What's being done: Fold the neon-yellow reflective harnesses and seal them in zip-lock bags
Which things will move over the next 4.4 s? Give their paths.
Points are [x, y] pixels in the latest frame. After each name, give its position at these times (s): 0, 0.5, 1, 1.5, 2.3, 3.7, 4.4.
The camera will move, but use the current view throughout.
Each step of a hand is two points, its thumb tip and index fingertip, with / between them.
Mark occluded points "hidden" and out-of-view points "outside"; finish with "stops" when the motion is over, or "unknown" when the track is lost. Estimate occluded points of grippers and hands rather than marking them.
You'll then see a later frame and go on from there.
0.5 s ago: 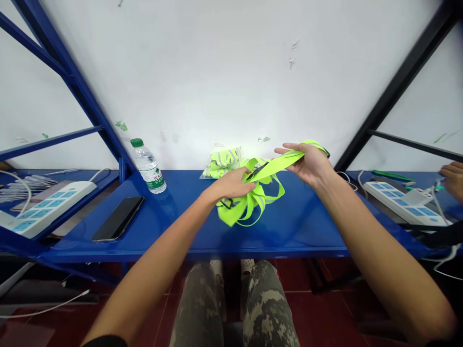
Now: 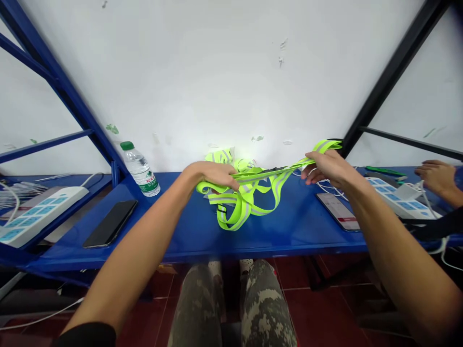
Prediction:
neon-yellow reflective harness: [253, 183] [276, 139] [258, 196] [257, 201] [248, 199] [246, 197] [258, 194]
left hand: [239, 187]/[232, 188] [237, 154]/[227, 147] [232, 215]/[230, 197] [228, 218]/[231, 206] [256, 205]/[254, 198] [216, 208]/[211, 195] [265, 222]/[267, 212]
right hand: [303, 155]/[301, 159] [323, 146]/[323, 145] [276, 205]/[282, 205] [282, 215]/[284, 218] [278, 216]/[271, 213] [262, 223]/[252, 213] [272, 220]/[267, 213]

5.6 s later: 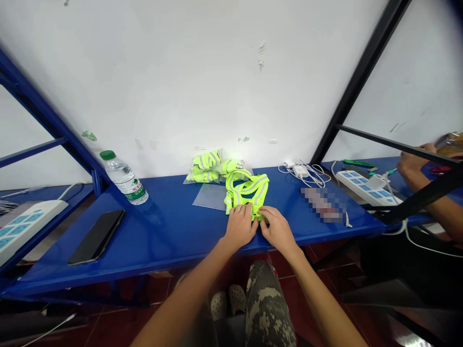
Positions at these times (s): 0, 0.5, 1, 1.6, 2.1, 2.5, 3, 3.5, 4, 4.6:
left hand: [258, 218]/[255, 206] [256, 227]/[255, 211] [254, 225]/[255, 210] [256, 221]/[250, 204] [254, 218]/[248, 202] [251, 206]/[249, 204] [251, 205]/[249, 205] [249, 206]/[252, 203] [244, 201]/[248, 201] [247, 193]/[248, 200]
right hand: [264, 219]/[255, 215] [260, 227]/[254, 218] [259, 228]/[254, 218] [261, 219]/[255, 214] [260, 216]/[255, 210] [260, 211]/[257, 210] [258, 209]/[257, 214] [253, 220]/[249, 211] [252, 218]/[249, 212] [260, 200]/[258, 208]

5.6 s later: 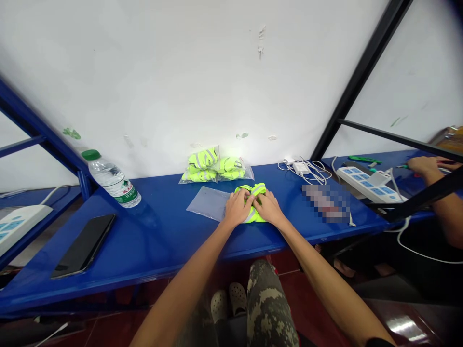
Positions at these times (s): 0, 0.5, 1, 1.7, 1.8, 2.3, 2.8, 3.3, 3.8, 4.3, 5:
neon-yellow reflective harness: [252, 203] [251, 200] [252, 201] [251, 194] [254, 194] [249, 199] [250, 199] [250, 201] [250, 195] [246, 192] [245, 195]
left hand: [252, 197]/[250, 197] [248, 200]/[246, 197] [250, 200]/[246, 203] [250, 191]/[245, 196] [250, 188]/[244, 195] [248, 184]/[241, 192] [248, 191]/[245, 192] [246, 190]/[244, 195] [251, 188]/[244, 191] [242, 174]/[239, 184] [247, 189]/[243, 178]
right hand: [253, 199]/[254, 201] [257, 209]/[253, 205] [255, 220]/[249, 210] [256, 200]/[252, 200] [256, 196]/[253, 199] [256, 189]/[255, 193] [255, 189]/[253, 188] [250, 203]/[250, 197] [251, 199]/[251, 199] [246, 182]/[247, 184] [240, 202]/[241, 185]

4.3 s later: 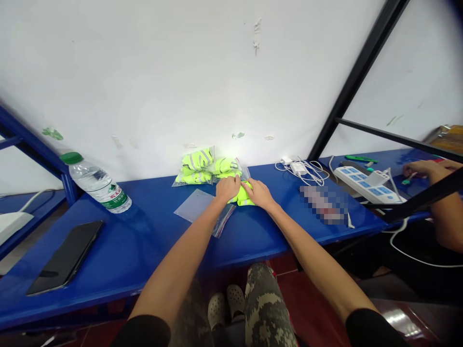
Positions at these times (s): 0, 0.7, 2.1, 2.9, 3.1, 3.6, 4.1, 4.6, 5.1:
neon-yellow reflective harness: [243, 194] [242, 197] [237, 186] [240, 189] [241, 192] stops
left hand: [239, 176]/[235, 185] [244, 192]/[240, 180] [241, 182]/[235, 179] [240, 185]/[236, 182] [242, 185]/[237, 183] [236, 185]/[229, 181] [221, 209]/[221, 211] [229, 210]/[227, 206] [226, 205]/[229, 206]
right hand: [243, 184]/[244, 185] [237, 205]/[237, 187] [241, 190]/[242, 181] [240, 196]/[241, 181] [240, 197]/[239, 184] [241, 198]/[241, 186] [244, 194]/[246, 184] stops

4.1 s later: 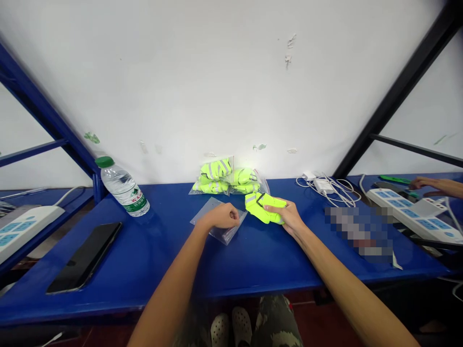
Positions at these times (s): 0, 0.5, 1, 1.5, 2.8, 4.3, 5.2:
neon-yellow reflective harness: [265, 207] [264, 209] [264, 210] [263, 211] [260, 217] [243, 211] [238, 209]
clear zip-lock bag: [218, 220] [221, 217] [219, 216] [221, 206] [225, 203] [234, 208] [238, 209]
left hand: [238, 224]/[237, 226] [246, 226]/[244, 221] [243, 220]/[246, 221] [244, 214]/[248, 203] [247, 203]/[248, 194] [258, 211]/[262, 205] [264, 217]/[268, 208]
right hand: [264, 211]/[266, 199] [265, 212]/[264, 200] [266, 213]/[264, 202] [266, 214]/[264, 203] [256, 217]/[256, 208] [256, 213]/[255, 209] [261, 215]/[258, 216]

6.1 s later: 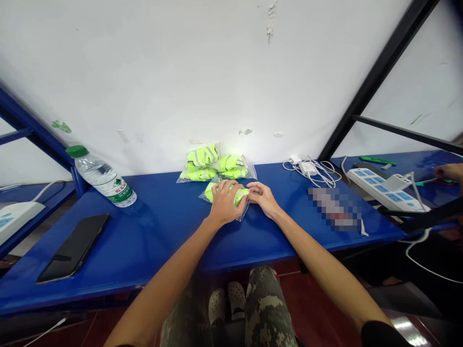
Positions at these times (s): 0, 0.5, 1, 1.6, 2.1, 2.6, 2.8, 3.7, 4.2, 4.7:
neon-yellow reflective harness: [226, 194] [224, 194] [225, 194] [220, 200] [218, 198] [212, 202] stops
clear zip-lock bag: [226, 197] [224, 197] [225, 196] [222, 200] [218, 198] [213, 201] stops
left hand: [244, 196]/[243, 188] [242, 196]/[238, 180] [244, 200]/[241, 183] [239, 189]/[230, 188] [231, 179]/[223, 183] [231, 180]/[225, 189] [231, 180]/[227, 189] [220, 174]/[218, 181] stops
right hand: [246, 196]/[248, 188] [245, 194]/[248, 189] [247, 192]/[247, 188] [237, 190]/[237, 180] [233, 190]/[234, 188] [230, 196]/[229, 195] [230, 196]/[229, 196] [235, 197]/[236, 198] [235, 198]/[240, 195] [234, 202]/[241, 196]

